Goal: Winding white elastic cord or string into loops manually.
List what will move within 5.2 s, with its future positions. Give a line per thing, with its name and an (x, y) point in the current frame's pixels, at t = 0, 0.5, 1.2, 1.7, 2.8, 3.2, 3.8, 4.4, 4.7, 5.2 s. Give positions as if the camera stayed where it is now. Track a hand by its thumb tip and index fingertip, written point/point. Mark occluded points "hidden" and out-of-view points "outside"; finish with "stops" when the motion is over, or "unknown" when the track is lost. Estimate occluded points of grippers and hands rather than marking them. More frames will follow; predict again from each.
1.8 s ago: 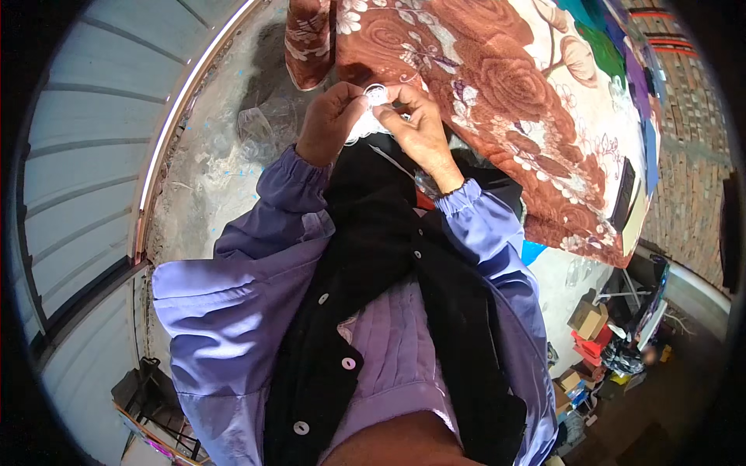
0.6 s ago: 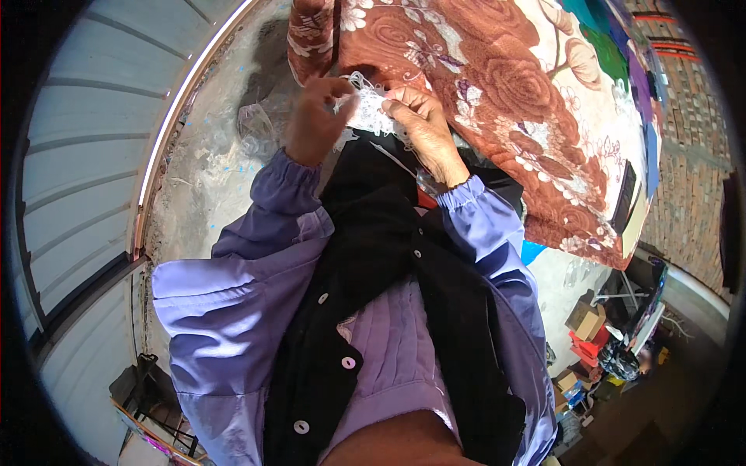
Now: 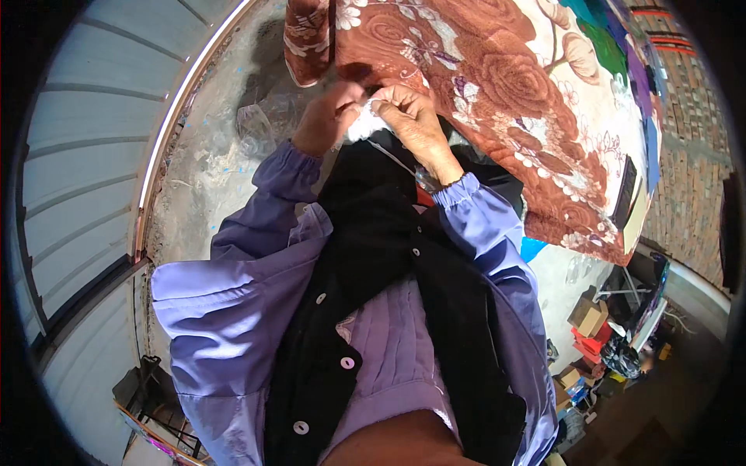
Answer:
tangled white elastic cord: (367, 119) (370, 116) (370, 118) (369, 117) (329, 111) (323, 108) (342, 128) (363, 119) (365, 120) (336, 106)
left hand: (349, 99)/(353, 95) (320, 111)/(317, 101) (331, 115)/(332, 114) (323, 103)/(325, 104) (245, 88)/(249, 85) (232, 91)/(237, 84) (282, 125)/(284, 119) (341, 126)/(348, 116) (340, 122)/(344, 114) (295, 93)/(294, 90)
right hand: (376, 105)/(372, 106) (446, 156)/(443, 152) (433, 160)/(434, 160) (430, 163)/(430, 156) (486, 165)/(487, 167) (519, 195)/(521, 194) (523, 209)/(523, 210) (513, 208)/(512, 209) (510, 209)/(510, 211) (474, 200)/(475, 201)

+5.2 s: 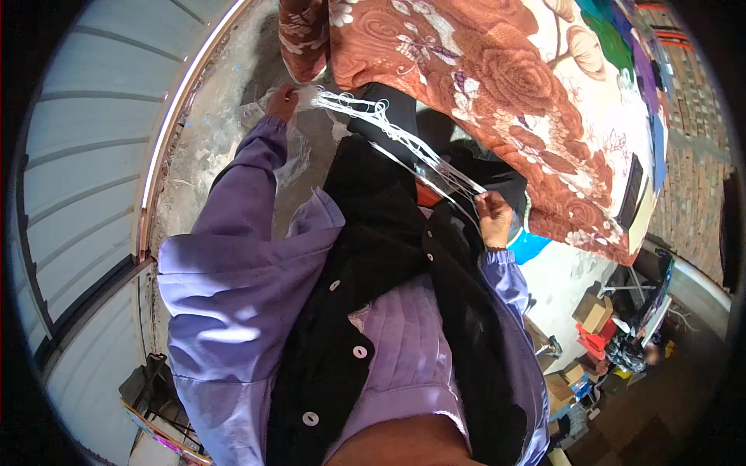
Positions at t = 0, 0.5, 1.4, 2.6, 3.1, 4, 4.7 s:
tangled white elastic cord: (336, 105) (318, 106) (360, 120) (330, 112) (381, 141) (381, 146) (374, 142)
left hand: (294, 92)/(293, 89) (268, 89)/(267, 87) (345, 126)/(346, 125) (316, 93)/(314, 94) (385, 128)/(389, 130) (372, 148)/(390, 123) (345, 146)/(355, 133)
right hand: (478, 199)/(479, 200) (498, 193)/(498, 193) (515, 203)/(516, 205) (505, 212)/(502, 212) (403, 146)/(397, 146) (398, 149)/(396, 141) (423, 134)/(423, 136)

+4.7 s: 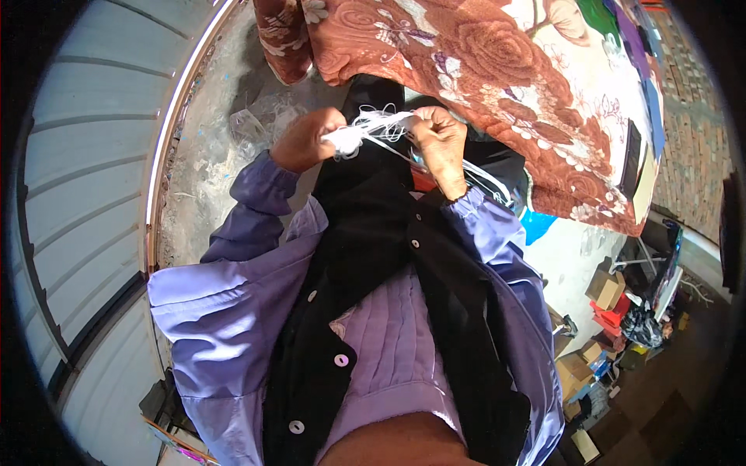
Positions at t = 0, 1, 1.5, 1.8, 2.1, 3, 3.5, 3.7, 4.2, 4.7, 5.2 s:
tangled white elastic cord: (361, 132) (351, 128) (359, 124) (360, 133) (358, 138) (352, 137) (340, 131) (310, 120) (308, 117) (333, 116) (347, 135)
left hand: (334, 139)/(342, 125) (331, 130)/(344, 114) (356, 119)/(364, 115) (354, 119)/(366, 118) (361, 137)/(372, 136) (350, 128)/(358, 94) (311, 100)/(316, 84) (285, 100)/(290, 94) (259, 96)/(263, 87) (323, 94)/(331, 94) (356, 98)/(365, 105)
right hand: (410, 119)/(410, 121) (399, 125)/(398, 132) (396, 124)/(396, 120) (401, 122)/(401, 127) (408, 115)/(406, 122) (398, 125)/(394, 126) (390, 151)/(387, 155) (475, 150)/(471, 146) (552, 187)/(552, 187) (533, 183)/(532, 177) (369, 144)/(366, 138)

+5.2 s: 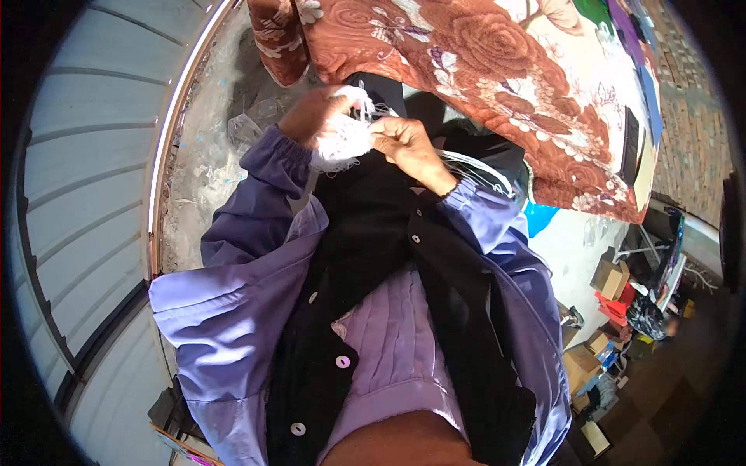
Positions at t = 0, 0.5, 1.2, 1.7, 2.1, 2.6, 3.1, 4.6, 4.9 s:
tangled white elastic cord: (345, 134) (364, 121) (363, 121) (362, 121) (362, 134) (371, 136) (382, 136) stops
left hand: (352, 96)/(361, 104) (355, 134)/(353, 125) (345, 130)/(344, 123) (340, 137)/(341, 131) (353, 154)/(354, 148) (361, 157)/(361, 144) (366, 148)/(363, 136) (369, 143)/(372, 136) (373, 148)/(375, 139)
right hand: (367, 142)/(364, 136) (377, 133)/(371, 134) (411, 128)/(411, 125) (553, 168)/(550, 167) (576, 231)/(576, 233) (544, 234)/(546, 237) (461, 161)/(460, 152) (395, 149)/(394, 142) (393, 150)/(391, 142)

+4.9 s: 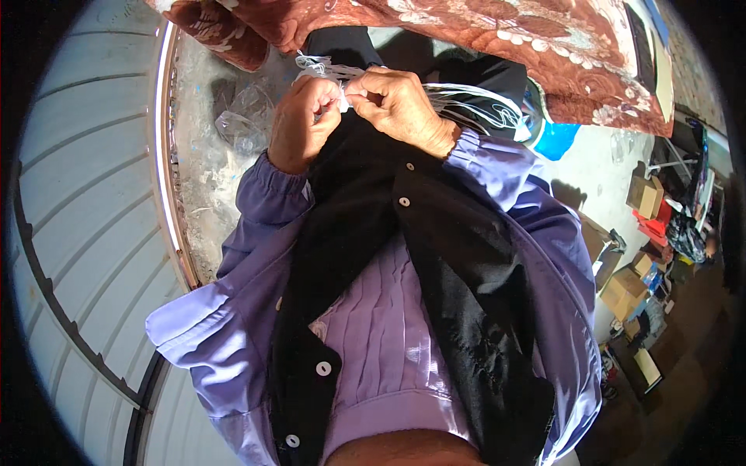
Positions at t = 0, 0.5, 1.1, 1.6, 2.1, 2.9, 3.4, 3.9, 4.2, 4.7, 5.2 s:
tangled white elastic cord: (336, 84) (326, 90) (316, 95) (320, 99) (325, 93) (327, 88) (347, 84) (317, 83) (309, 93) (308, 94) (296, 98)
left hand: (335, 104)/(333, 94) (301, 101)/(297, 93) (290, 86)/(283, 84) (301, 94)/(297, 79) (305, 85)/(301, 73) (308, 88)/(308, 83) (340, 83)/(338, 70) (285, 72)/(282, 65) (289, 83)/(279, 83) (252, 84)/(252, 83) (240, 81)/(244, 86)
right hand: (358, 99)/(352, 92) (374, 77)/(375, 79) (369, 77)/(363, 72) (352, 83)/(353, 86) (350, 92)/(347, 93) (368, 73)/(367, 74) (359, 76)/(356, 75) (374, 71)/(368, 73) (386, 70)/(383, 74) (417, 122)/(414, 120) (474, 100)/(472, 102)

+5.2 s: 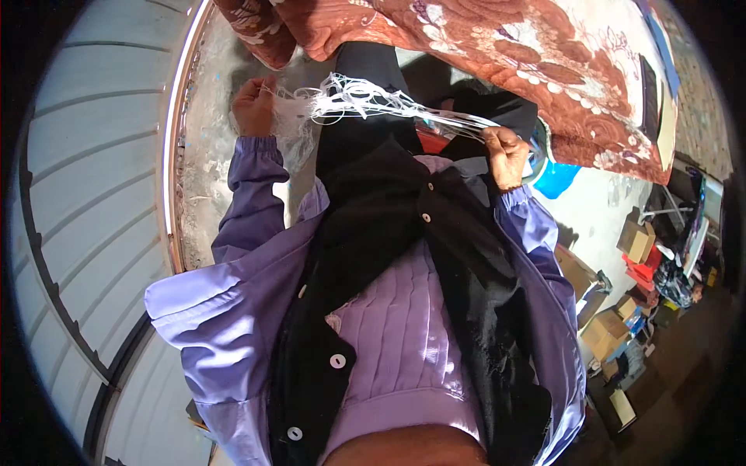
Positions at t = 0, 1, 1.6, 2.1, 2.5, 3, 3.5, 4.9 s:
tangled white elastic cord: (321, 104) (334, 96) (335, 97) (334, 102) (341, 104) (367, 113) (358, 111) (347, 109)
left hand: (269, 77)/(271, 83) (305, 93)/(299, 85) (314, 89)/(313, 84) (306, 82)/(306, 79) (313, 80)/(315, 78) (341, 82)/(345, 83) (337, 115)/(339, 104) (321, 99)/(323, 93)
right hand: (486, 132)/(483, 134) (502, 144)/(499, 144) (486, 139)/(480, 143) (490, 135)/(482, 140) (491, 125)/(481, 126) (399, 120)/(397, 122) (409, 120)/(406, 119) (393, 116)/(392, 119)

